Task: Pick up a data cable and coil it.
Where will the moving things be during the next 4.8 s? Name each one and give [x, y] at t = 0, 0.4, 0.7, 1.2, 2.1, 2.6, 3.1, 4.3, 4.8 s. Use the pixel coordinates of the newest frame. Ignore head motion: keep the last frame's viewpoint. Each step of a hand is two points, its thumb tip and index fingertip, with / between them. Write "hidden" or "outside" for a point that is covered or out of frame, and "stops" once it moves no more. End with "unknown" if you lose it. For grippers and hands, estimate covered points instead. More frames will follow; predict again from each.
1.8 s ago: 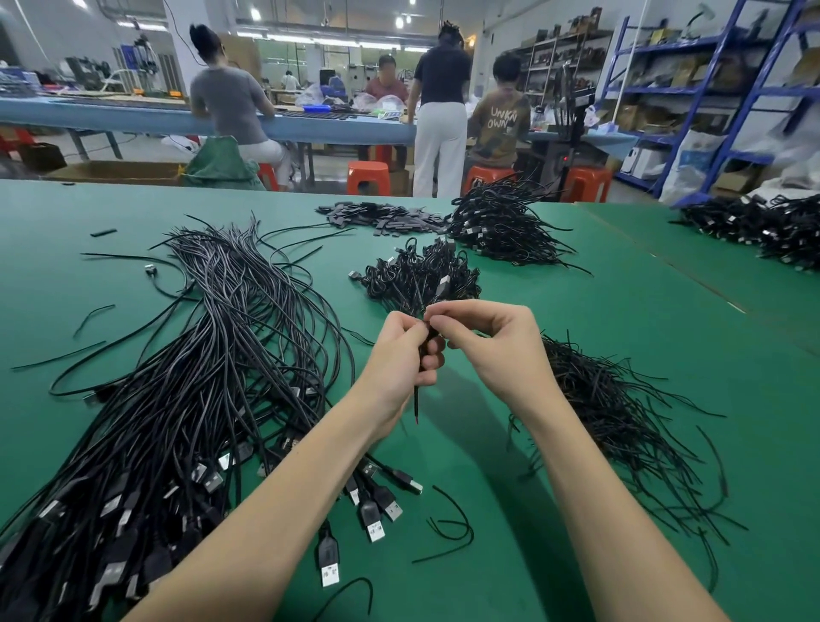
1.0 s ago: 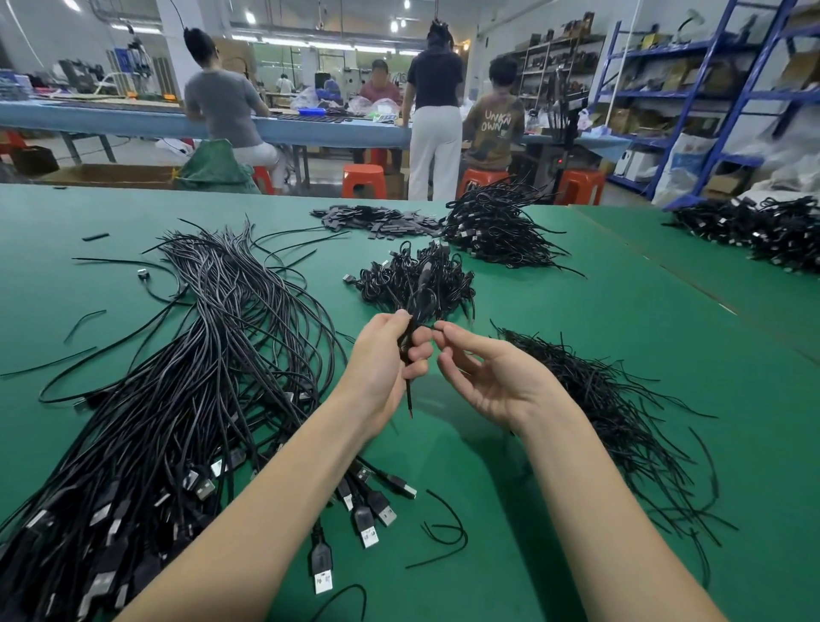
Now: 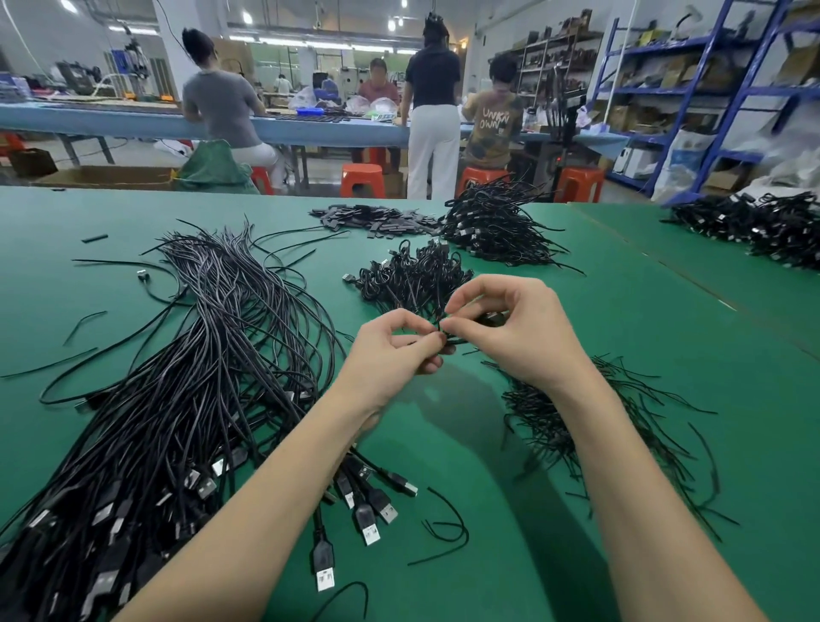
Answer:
black USB data cable: [446, 340] [423, 327] [418, 325] [427, 333] [421, 325] [413, 319] [421, 324] stops
black twist tie: [439, 328] [438, 315] [433, 311] [429, 316] [428, 317] [419, 318] [435, 319] [427, 320] [428, 324]
left hand: [443, 340]/[435, 338] [435, 328]/[436, 318] [427, 323]/[428, 312] [427, 318]/[436, 322] [423, 311]/[418, 302] [416, 309]/[413, 300] [426, 311]/[422, 303] [416, 314]/[412, 307] [420, 318]/[416, 310]
right hand: [448, 323]/[452, 318] [438, 319]/[444, 316] [435, 313]/[435, 318] [438, 318]/[438, 318] [433, 320]/[436, 315] [427, 320]/[443, 289] [432, 322]/[437, 326] [432, 331]/[438, 315] [432, 334]/[426, 332]

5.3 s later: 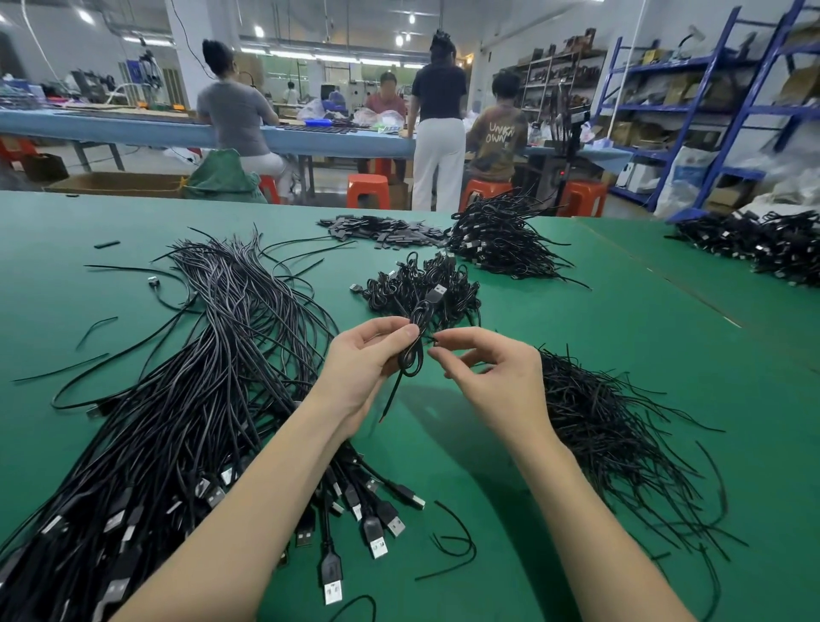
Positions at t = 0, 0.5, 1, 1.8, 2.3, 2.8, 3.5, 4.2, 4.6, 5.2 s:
black USB data cable: [414, 341] [407, 322] hidden hidden hidden hidden hidden hidden hidden hidden
black USB data cable: hidden hidden hidden hidden hidden [426, 356] [397, 319] [419, 393] [392, 344] [399, 345]
left hand: [417, 333]/[412, 326] [407, 311]/[398, 314] [423, 267]/[429, 259] [436, 396]/[437, 392] unknown
right hand: [433, 350]/[434, 340] [440, 348]/[432, 354] [431, 372]/[420, 375] [418, 350]/[412, 357] [359, 378]/[376, 368] [424, 354]/[420, 344] [383, 374]/[381, 387] [469, 333]/[469, 329] [411, 382]/[412, 377] [425, 326]/[419, 326]

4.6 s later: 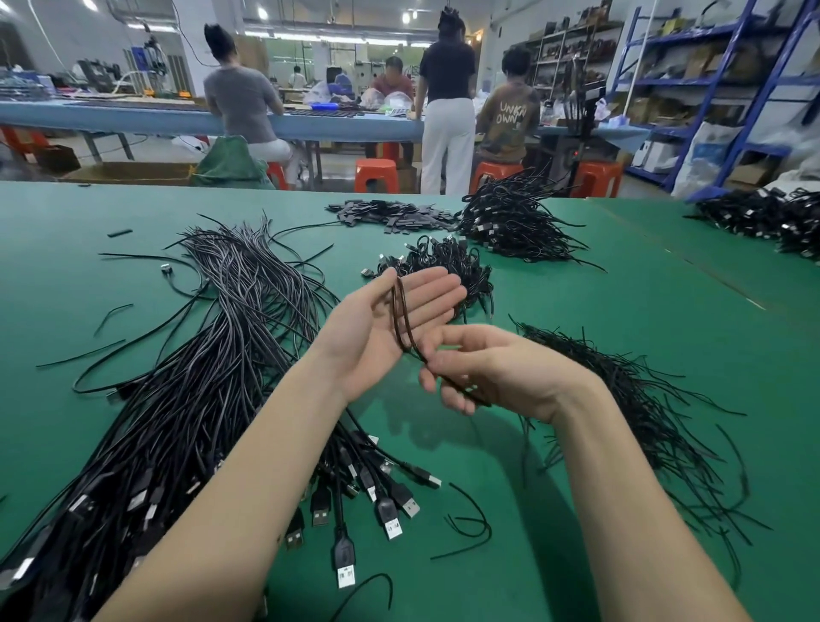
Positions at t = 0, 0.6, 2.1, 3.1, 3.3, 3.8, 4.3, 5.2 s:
black USB data cable: [405, 327] [412, 328] [431, 337] [452, 315] [439, 307] [412, 318] [432, 323] [450, 347]
black twist tie: hidden [477, 364] [477, 364] [477, 364] [477, 364] [468, 350] [430, 317] [469, 331]
left hand: [397, 271]/[449, 277] [415, 288]/[455, 314] [410, 285]/[397, 308] [452, 317]/[447, 317] [423, 306]/[424, 314] [404, 312]/[401, 319] [422, 315]/[421, 327] [451, 338]/[438, 344]
right hand: [425, 365]/[426, 360] [439, 309]/[433, 308] [431, 305]/[422, 319] [451, 291]/[459, 296] [465, 285]/[459, 305] [473, 348]/[469, 365] [433, 321]/[434, 325] [461, 341]/[471, 320]

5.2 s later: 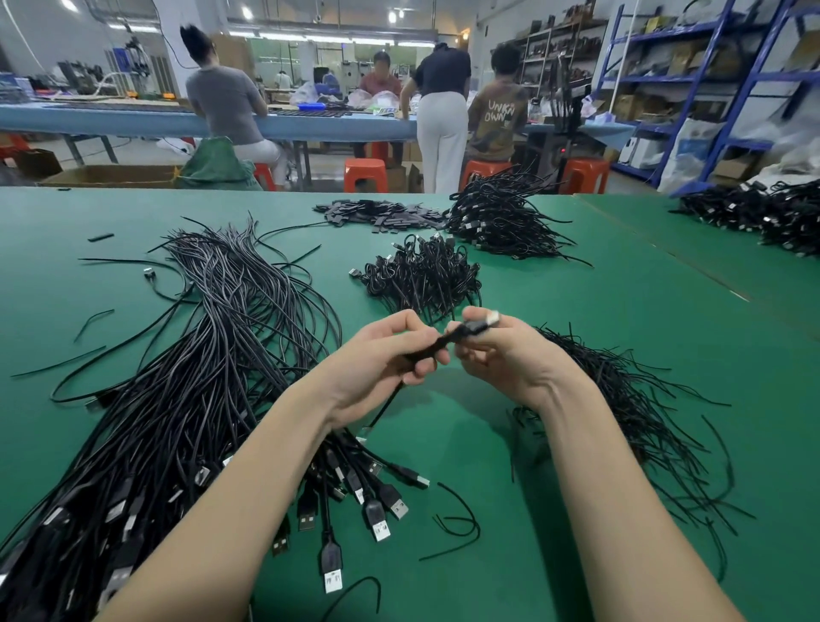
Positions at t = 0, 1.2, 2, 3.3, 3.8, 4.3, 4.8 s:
black USB data cable: [436, 345] [408, 326] [423, 307] [400, 315] [396, 322] [392, 343] [401, 348]
black twist tie: [452, 328] [426, 309] [431, 312] [409, 313] [406, 319] [399, 340] [409, 341]
left hand: [436, 336]/[423, 343] [419, 324]/[429, 316] [430, 314]/[421, 290] [407, 309]/[399, 304] [403, 316]/[400, 318] [403, 331]/[400, 327] [409, 336]/[407, 335]
right hand: [447, 339]/[457, 318] [426, 311]/[428, 319] [420, 321]/[420, 321] [414, 314]/[417, 324] [410, 329]/[410, 322] [400, 343]/[404, 345] [409, 342]/[409, 358]

